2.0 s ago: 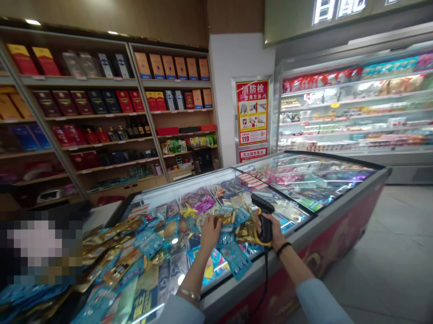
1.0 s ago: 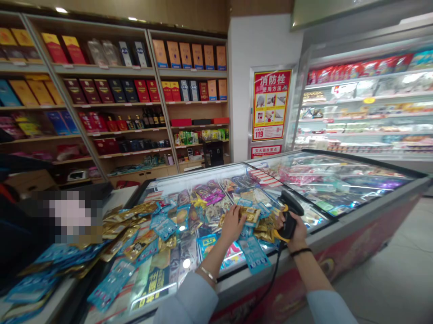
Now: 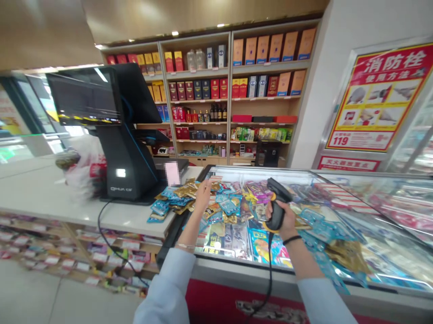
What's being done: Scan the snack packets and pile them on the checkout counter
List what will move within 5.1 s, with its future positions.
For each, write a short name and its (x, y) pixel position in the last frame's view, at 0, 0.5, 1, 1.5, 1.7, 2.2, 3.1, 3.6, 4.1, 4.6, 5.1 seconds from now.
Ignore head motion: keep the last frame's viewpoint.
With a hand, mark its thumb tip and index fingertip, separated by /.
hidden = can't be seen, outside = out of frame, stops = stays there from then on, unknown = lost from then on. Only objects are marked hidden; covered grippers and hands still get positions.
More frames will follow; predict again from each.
black and yellow barcode scanner: (277, 207) (242, 210) (241, 211) (241, 212) (241, 211) (240, 212) (240, 213) (239, 216) (239, 216) (239, 216) (247, 212)
gold snack packet: hidden hidden hidden (192, 191) (192, 188) (198, 193) (209, 188) (204, 183) (204, 182) (204, 182) (211, 182)
left hand: (209, 182)/(212, 181) (193, 194)/(188, 195) (193, 195)/(190, 196) (194, 193)/(195, 195) (195, 192)/(196, 194) (199, 197)/(197, 200) (198, 190)/(196, 188) (193, 188)/(194, 185) (193, 187)/(195, 186) (193, 187)/(195, 185) (198, 186)/(197, 186)
right hand: (277, 202)/(273, 203) (239, 203)/(238, 207) (237, 204)/(236, 209) (236, 204)/(236, 212) (236, 204)/(236, 210) (235, 204)/(236, 210) (235, 205)/(235, 209) (233, 207)/(236, 209) (233, 208)/(235, 209) (234, 207)/(236, 208) (243, 203)/(242, 206)

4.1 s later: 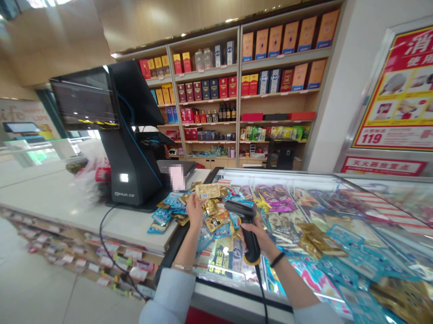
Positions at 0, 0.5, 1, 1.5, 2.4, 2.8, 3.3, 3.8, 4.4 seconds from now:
black and yellow barcode scanner: (249, 235) (250, 234) (259, 230) (396, 264) outside outside (397, 254) (263, 223) (257, 226)
gold snack packet: (208, 191) (208, 191) (215, 191) (298, 211) (346, 247) (344, 243) (338, 244) stops
left hand: (197, 195)/(199, 193) (197, 195)/(199, 192) (202, 194)/(202, 194) (275, 205)/(276, 204) (317, 234)/(321, 236) (320, 232)/(316, 226) (248, 189)/(248, 186) (208, 200)/(204, 199) (215, 208)/(205, 204)
right hand: (242, 224)/(245, 225) (243, 223)/(245, 223) (255, 218)/(253, 221) (390, 247)/(380, 249) outside outside (399, 246)/(375, 235) (259, 213)/(256, 214) (251, 215)/(251, 218)

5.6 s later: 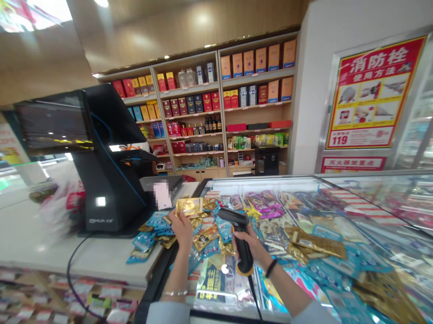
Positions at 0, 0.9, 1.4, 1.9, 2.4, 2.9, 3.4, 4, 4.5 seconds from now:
black and yellow barcode scanner: (242, 242) (254, 237) (375, 265) (412, 277) outside outside outside outside (336, 228)
gold snack packet: (189, 206) (231, 218) (259, 227) (327, 244) (329, 248) (332, 255) (338, 249) stops
right hand: (235, 231)/(237, 234) (248, 223)/(249, 226) (361, 244)/(357, 249) unknown

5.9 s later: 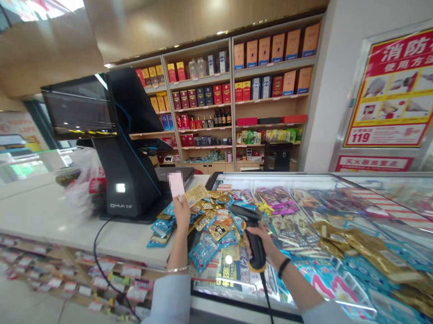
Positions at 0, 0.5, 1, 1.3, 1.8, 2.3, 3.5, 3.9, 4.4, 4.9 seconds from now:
black and yellow barcode scanner: (254, 239) (251, 244) (270, 240) (397, 244) outside outside outside outside (388, 248) (257, 228)
gold snack packet: hidden (202, 198) (259, 209) (318, 220) (401, 250) (395, 248) (410, 254) (335, 259) stops
right hand: (247, 227)/(248, 233) (243, 233)/(246, 234) (264, 229)/(262, 232) (390, 228)/(376, 230) outside outside outside outside (387, 237)/(371, 229) (253, 217)/(252, 223)

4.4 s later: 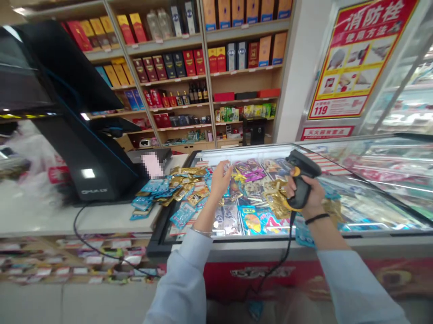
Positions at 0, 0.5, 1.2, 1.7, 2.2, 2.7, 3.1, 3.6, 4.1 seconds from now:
black and yellow barcode scanner: (301, 184) (223, 188) (216, 195) (216, 195) (217, 195) (216, 194) (216, 196) stops
gold snack packet: hidden hidden hidden hidden (181, 175) (186, 170) (188, 181) (186, 174) (180, 171)
left hand: (230, 166)/(231, 163) (175, 174)/(177, 172) (177, 186)/(171, 182) (169, 184)/(172, 184) (173, 174)/(175, 172) (177, 172)/(179, 175) (185, 180)/(180, 178) (179, 175)/(178, 172) (171, 172)/(170, 170)
right hand: (301, 177)/(294, 174) (219, 181)/(219, 185) (210, 188)/(212, 194) (211, 188)/(213, 194) (211, 187)/(213, 193) (211, 187)/(212, 195) (210, 188)/(212, 196) (209, 188)/(212, 193) (207, 191)/(211, 195)

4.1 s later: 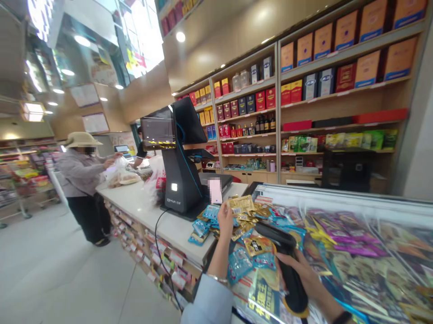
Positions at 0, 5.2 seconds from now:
black and yellow barcode scanner: (288, 267) outside
left hand: (232, 204)/(231, 200) (297, 220)/(298, 212)
right hand: (276, 251)/(281, 258) outside

